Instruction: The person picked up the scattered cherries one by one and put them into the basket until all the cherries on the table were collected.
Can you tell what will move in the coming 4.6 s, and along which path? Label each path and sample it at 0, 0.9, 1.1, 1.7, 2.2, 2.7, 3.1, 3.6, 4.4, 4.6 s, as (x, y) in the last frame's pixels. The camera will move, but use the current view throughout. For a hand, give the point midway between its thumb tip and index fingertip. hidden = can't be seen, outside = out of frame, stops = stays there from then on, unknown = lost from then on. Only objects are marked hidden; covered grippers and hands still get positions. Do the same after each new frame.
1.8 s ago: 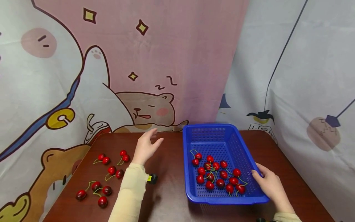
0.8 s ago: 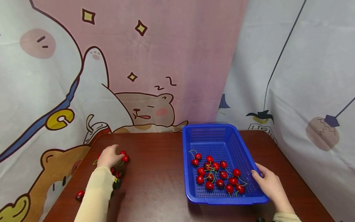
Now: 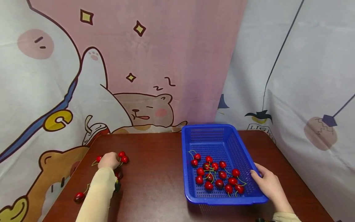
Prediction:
pair of red cherries: (123, 157) (125, 152) (136, 146) (175, 131) (203, 132) (217, 140) (217, 150) (215, 155) (212, 157) (212, 157)
left hand: (118, 164) (120, 158) (130, 150) (169, 134) (197, 134) (212, 142) (213, 152) (212, 156) (222, 143) (224, 138)

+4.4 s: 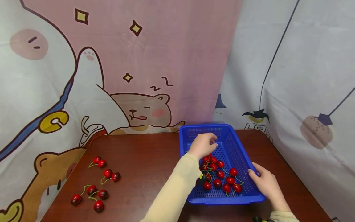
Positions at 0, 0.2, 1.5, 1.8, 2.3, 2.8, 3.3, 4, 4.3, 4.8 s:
left hand: (220, 143) (221, 137) (181, 138) (169, 144) (151, 154) (128, 164) (111, 171) (104, 183) stops

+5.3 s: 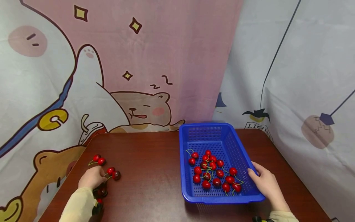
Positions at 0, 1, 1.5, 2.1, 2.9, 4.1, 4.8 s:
pair of red cherries: (113, 173) (140, 155) (165, 145) (197, 143) (223, 154) (223, 162) (222, 162)
left hand: (105, 180) (133, 154) (160, 142) (193, 137) (219, 148) (222, 160) (219, 145)

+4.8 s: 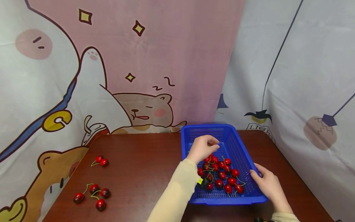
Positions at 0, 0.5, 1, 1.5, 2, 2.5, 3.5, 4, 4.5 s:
left hand: (221, 146) (204, 140) (186, 140) (167, 149) (157, 160) (137, 170) (98, 185) (95, 195) unknown

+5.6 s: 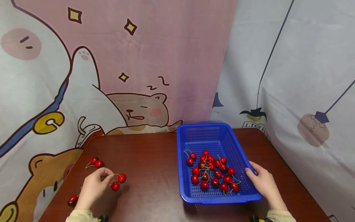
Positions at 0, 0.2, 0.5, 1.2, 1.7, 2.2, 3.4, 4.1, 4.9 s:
pair of red cherries: (118, 182) (130, 174) (147, 165) (180, 150) (198, 149) (203, 151) (200, 160) stops
left hand: (113, 178) (126, 171) (143, 162) (176, 146) (195, 143) (203, 147) (203, 151) (189, 142) (163, 154)

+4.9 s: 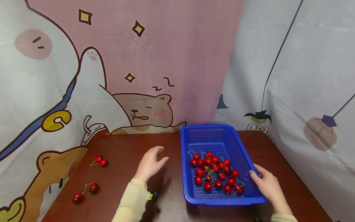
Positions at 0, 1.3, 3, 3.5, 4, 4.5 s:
pair of red cherries: (86, 192) hidden hidden hidden (92, 189) (112, 170)
left hand: (167, 154) (104, 173) unknown

